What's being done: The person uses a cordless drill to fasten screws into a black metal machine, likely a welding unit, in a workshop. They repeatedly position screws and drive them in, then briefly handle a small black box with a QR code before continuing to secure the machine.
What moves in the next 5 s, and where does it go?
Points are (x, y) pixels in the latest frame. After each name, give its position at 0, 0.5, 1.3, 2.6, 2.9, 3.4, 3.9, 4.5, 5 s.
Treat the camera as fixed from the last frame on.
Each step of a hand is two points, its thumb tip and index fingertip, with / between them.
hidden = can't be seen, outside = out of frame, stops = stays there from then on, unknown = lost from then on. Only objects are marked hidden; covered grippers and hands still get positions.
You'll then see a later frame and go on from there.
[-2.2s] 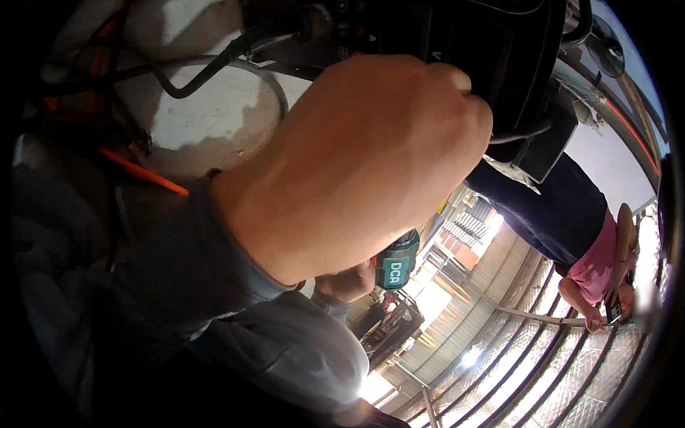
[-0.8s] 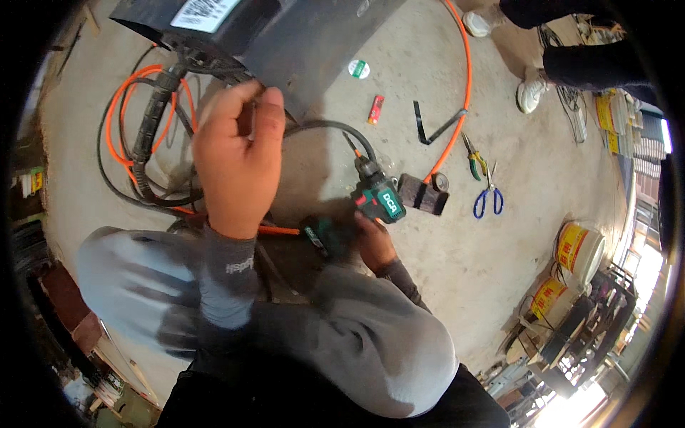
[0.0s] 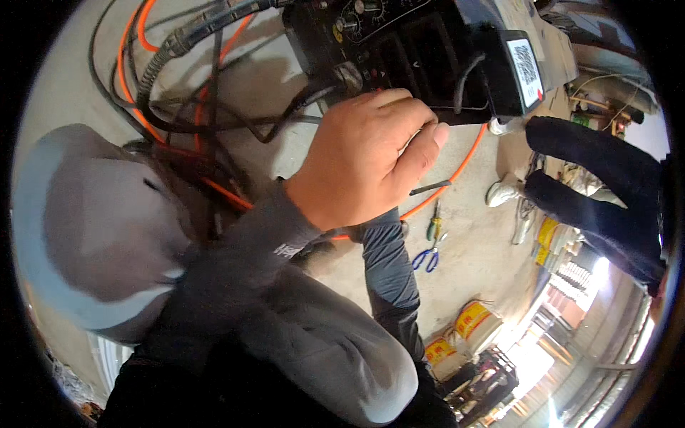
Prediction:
left hand: (440, 135)/(422, 135) (464, 116)/(451, 113) (463, 120)/(452, 132) (456, 128)/(441, 122) (472, 129)/(457, 124) (472, 120)/(456, 116) (476, 109)/(463, 125) (452, 106)/(435, 114) (441, 75)/(440, 93)
right hand: (392, 130)/(350, 120) (396, 152)/(358, 142) (390, 164)/(356, 152) (379, 136)/(356, 126) (378, 135)/(353, 125) (377, 129)/(351, 119) (379, 129)/(351, 118) (360, 117)/(337, 111) (356, 116)/(330, 114)

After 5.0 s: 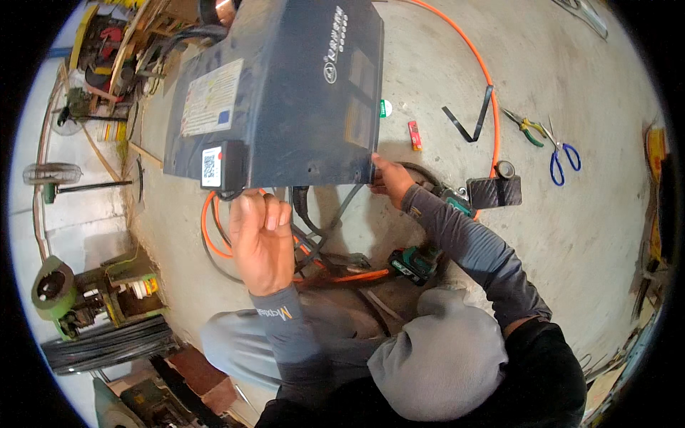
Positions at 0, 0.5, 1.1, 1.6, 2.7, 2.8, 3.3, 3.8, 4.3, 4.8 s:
green DCA cordless drill: (452, 212) (452, 212) (452, 212) (446, 216) (512, 217) (525, 217) hidden (71, 116) (54, 108) (51, 126)
left hand: (242, 200)/(254, 199) (239, 197)/(256, 202) (374, 210)/(383, 209) (406, 212)/(406, 203) (413, 193)/(410, 200) (422, 194)/(417, 200) (274, 192)/(283, 182) (237, 174)/(250, 159) (225, 178)/(238, 168) (223, 184)/(238, 176)
right hand: (374, 154)/(367, 169) (372, 154)/(368, 166) (447, 230)/(454, 230) (426, 238)/(437, 238) (505, 234)/(505, 233) (514, 235)/(514, 230) (67, 235)/(79, 66) (92, 200)/(92, 156) (86, 204)/(91, 135) (84, 213)/(96, 150)

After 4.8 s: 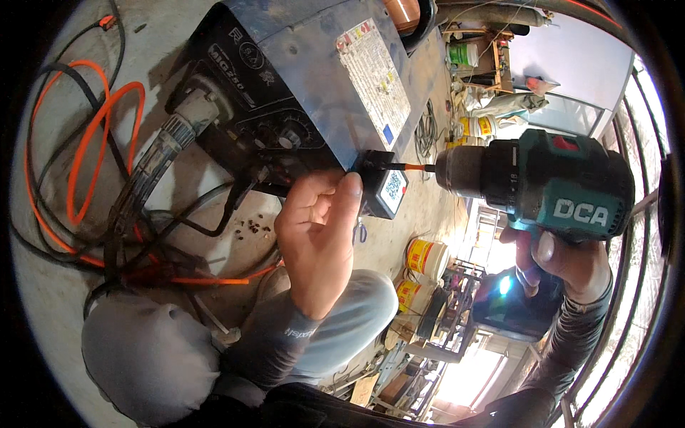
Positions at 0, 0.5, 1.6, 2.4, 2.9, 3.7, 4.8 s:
green DCA cordless drill: (564, 193) (563, 200) (535, 193) (515, 230) (371, 264) (311, 275) hidden
left hand: (355, 186)/(354, 184) (353, 189)/(351, 182) (358, 160)/(365, 148) (342, 148)/(350, 137) (342, 153)/(353, 125) (345, 199)/(330, 195) (328, 207)/(314, 200)
right hand: (541, 236)/(520, 212) (539, 245)/(519, 216) (515, 246)/(497, 237) (511, 266)/(485, 248) (374, 274)/(351, 273) (305, 280)/(311, 287) (277, 122)/(247, 118)

